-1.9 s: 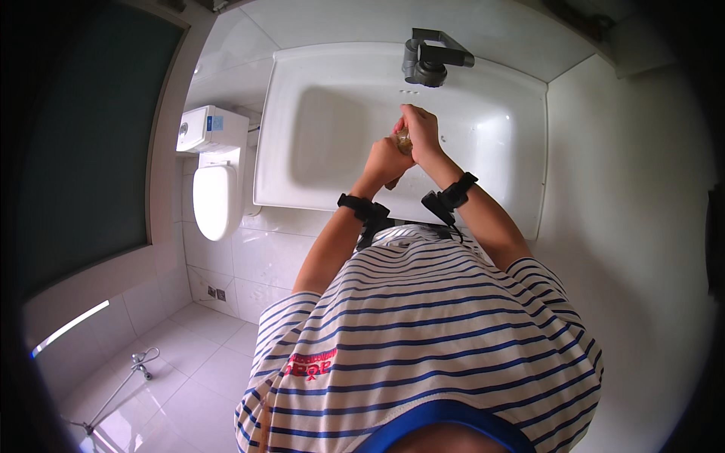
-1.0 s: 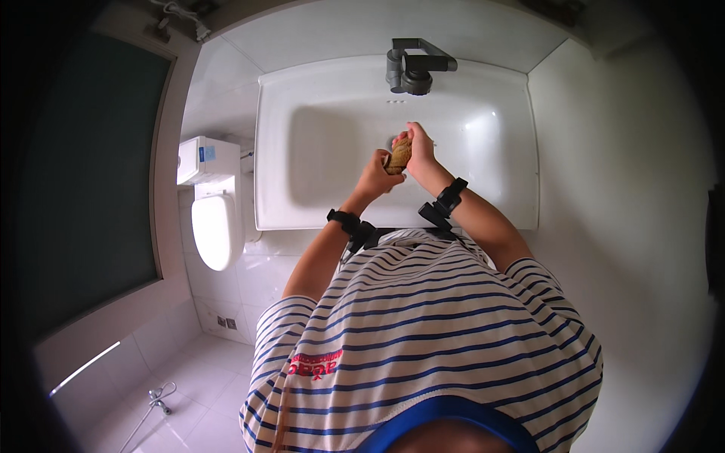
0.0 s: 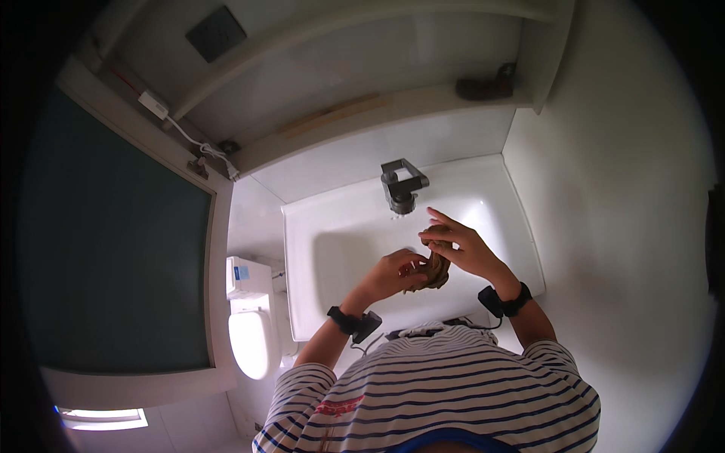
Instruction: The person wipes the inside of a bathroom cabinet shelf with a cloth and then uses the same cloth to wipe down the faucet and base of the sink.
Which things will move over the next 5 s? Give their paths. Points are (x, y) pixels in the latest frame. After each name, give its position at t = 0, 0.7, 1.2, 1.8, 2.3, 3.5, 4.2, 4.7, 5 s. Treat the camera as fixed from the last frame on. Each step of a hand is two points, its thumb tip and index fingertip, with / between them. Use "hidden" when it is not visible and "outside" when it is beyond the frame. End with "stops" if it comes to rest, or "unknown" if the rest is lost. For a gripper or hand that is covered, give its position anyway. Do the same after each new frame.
tan cleaning cloth: (436, 267) (432, 253) (411, 233) (456, 61) (447, 21) (252, 106) (474, 29) (352, 43) (278, 72)
left hand: (424, 279)/(424, 260) (426, 261)/(427, 219) (400, 242)/(399, 233) (379, 51)/(377, 9) (436, 12)/outside (218, 80)/(217, 90) (448, 18)/outside (321, 46)/(310, 23) (265, 66)/(258, 50)
right hand: (431, 247)/(424, 237) (439, 240)/(425, 223) (460, 214)/(446, 198) (539, 24)/outside outside (232, 72)/(252, 75) outside outside/(396, 2) (271, 50)/(283, 50)

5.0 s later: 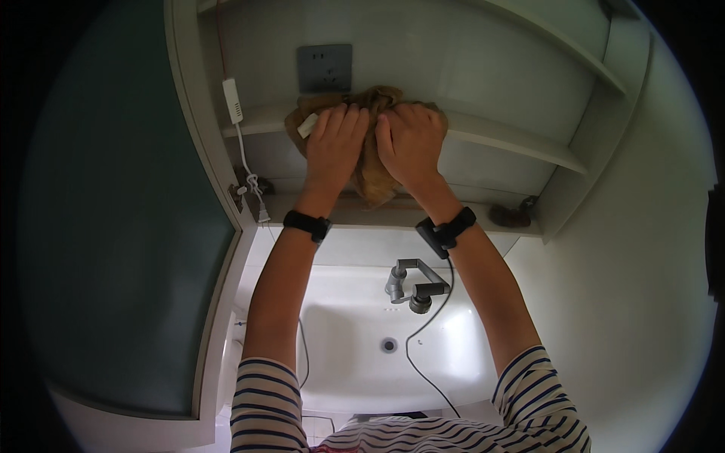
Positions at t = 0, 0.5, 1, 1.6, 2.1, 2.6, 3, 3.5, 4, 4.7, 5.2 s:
tan cleaning cloth: (372, 142) (467, 150) (443, 240) (430, 235) (409, 229) (471, 230) (425, 231) (321, 221) (315, 229) (479, 256) (501, 325)
left hand: (358, 127)/(361, 108) (441, 152)/(462, 122) (410, 231)/(430, 216) (405, 222)/(408, 206) (391, 226)/(389, 204) (456, 243)/(466, 219) (413, 233)/(421, 214) (306, 223)/(315, 204) (301, 222)/(302, 205) (453, 264)/(460, 243) (498, 235)/(490, 214)
right hand: (382, 119)/(387, 123) (487, 149)/(492, 137) (480, 200)/(481, 187) (461, 229)/(457, 221) (417, 230)/(430, 213) (478, 230)/(481, 219) (436, 232)/(440, 216) (321, 231)/(322, 215) (328, 230)/(324, 215) (508, 255)/(503, 243) (518, 309)/(512, 303)

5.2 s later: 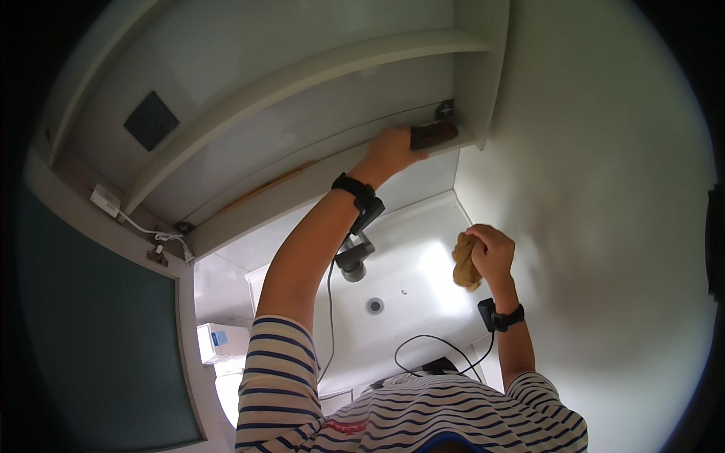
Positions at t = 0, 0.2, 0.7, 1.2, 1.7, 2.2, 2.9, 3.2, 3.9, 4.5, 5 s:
tan cleaning cloth: (466, 262) (455, 277) (450, 267) (418, 290) (405, 245) (372, 169) (398, 179) (402, 173) (463, 253) (493, 326) (530, 375)
dark brown oblong scrubber: (432, 135) (426, 132) (388, 90) (225, 88) (210, 111) stops
left hand: (424, 159)/(409, 138) (419, 153)/(403, 135) (371, 123)/(360, 84) (209, 108)/(193, 91) (338, 186)/(327, 131) (345, 183)/(366, 165) (402, 154)/(413, 149) (402, 148)/(414, 139) (436, 250)/(457, 240) (448, 328)/(458, 321) (484, 348)/(489, 341)
right hand: (482, 236)/(470, 231) (483, 243)/(472, 240) (463, 242)/(451, 243) (442, 252)/(430, 253) (431, 199)/(407, 196) (401, 165)/(384, 155) (449, 143)/(433, 128) (451, 148)/(433, 129) (496, 240)/(480, 227) (539, 326)/(530, 317) (587, 373)/(587, 358)

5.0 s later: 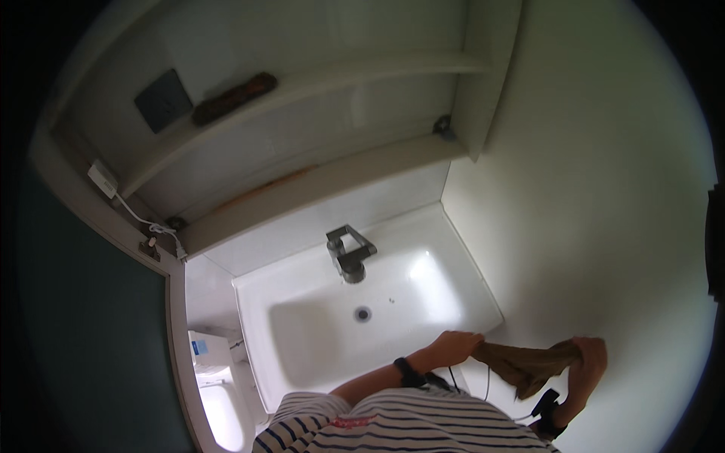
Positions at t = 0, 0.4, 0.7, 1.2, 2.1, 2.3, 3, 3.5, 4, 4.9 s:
tan cleaning cloth: (523, 366) (452, 313) (400, 208) (316, 198) (284, 213) (357, 191) (467, 320) (455, 312) (456, 312) (463, 311)
left hand: (476, 346)/(480, 340) (425, 303)/(430, 291) (372, 216)/(372, 188) (298, 223)/(291, 209) (271, 224)/(266, 212) (351, 240)/(350, 216) (395, 356)/(404, 349) (383, 427)/(385, 421) (404, 442)/(406, 438) (427, 438)/(421, 430)
right hand: (578, 356)/(577, 342) (508, 310)/(496, 304) (461, 172)/(441, 157) (346, 197)/(341, 181) (312, 210)/(300, 200) (389, 184)/(378, 172) (501, 293)/(497, 287) (467, 292)/(464, 294) (462, 295)/(460, 296) (471, 291)/(467, 291)

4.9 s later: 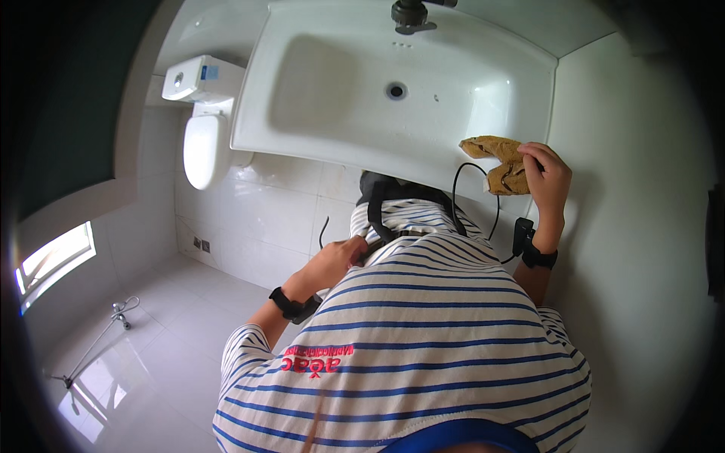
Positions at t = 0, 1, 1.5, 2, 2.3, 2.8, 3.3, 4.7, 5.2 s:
tan cleaning cloth: (503, 163) (462, 157) (397, 146) (382, 151) (367, 159) (335, 162) (350, 154) (402, 121) (399, 126)
left hand: (362, 265)/(363, 252) (328, 280)/(336, 273) (336, 309)/(342, 303) (348, 324)/(354, 319) (350, 338)/(357, 333) (362, 347)/(369, 341) (375, 345)/(382, 339) (289, 232)/(291, 220) (386, 156)/(405, 145)
right hand: (528, 152)/(524, 148) (478, 139)/(470, 137) (404, 126)/(397, 127) (370, 130)/(363, 131) (345, 136)/(338, 139) (301, 143)/(295, 146) (318, 132)/(313, 136) (432, 146)/(417, 141) (432, 186)/(417, 182)

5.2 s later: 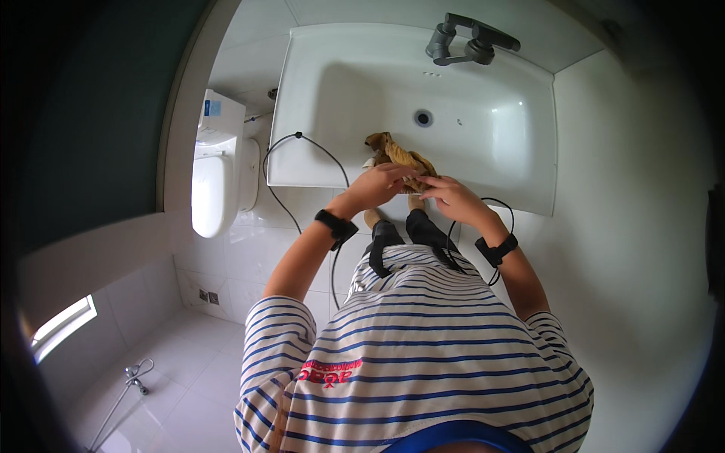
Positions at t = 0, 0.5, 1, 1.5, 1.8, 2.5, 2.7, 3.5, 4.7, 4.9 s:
tan cleaning cloth: (399, 156) (409, 155) (415, 151) (415, 151) (415, 151) (415, 151) (415, 151) (415, 151) (416, 146) (406, 146)
left hand: (397, 183)/(410, 172) (255, 240)/(258, 239) (268, 188)/(281, 178) (306, 151)/(315, 143) (317, 152)/(324, 142) (361, 221)/(367, 212) (364, 236)/(370, 228) unknown
right hand: (435, 200)/(423, 199) (444, 189)/(433, 180) (362, 239)/(338, 240) (355, 286)/(334, 301) (392, 245)/(386, 247) (487, 277)/(481, 275) (480, 287)/(480, 281) (460, 329)/(460, 323) (445, 156)/(445, 142) (423, 161)/(422, 156)

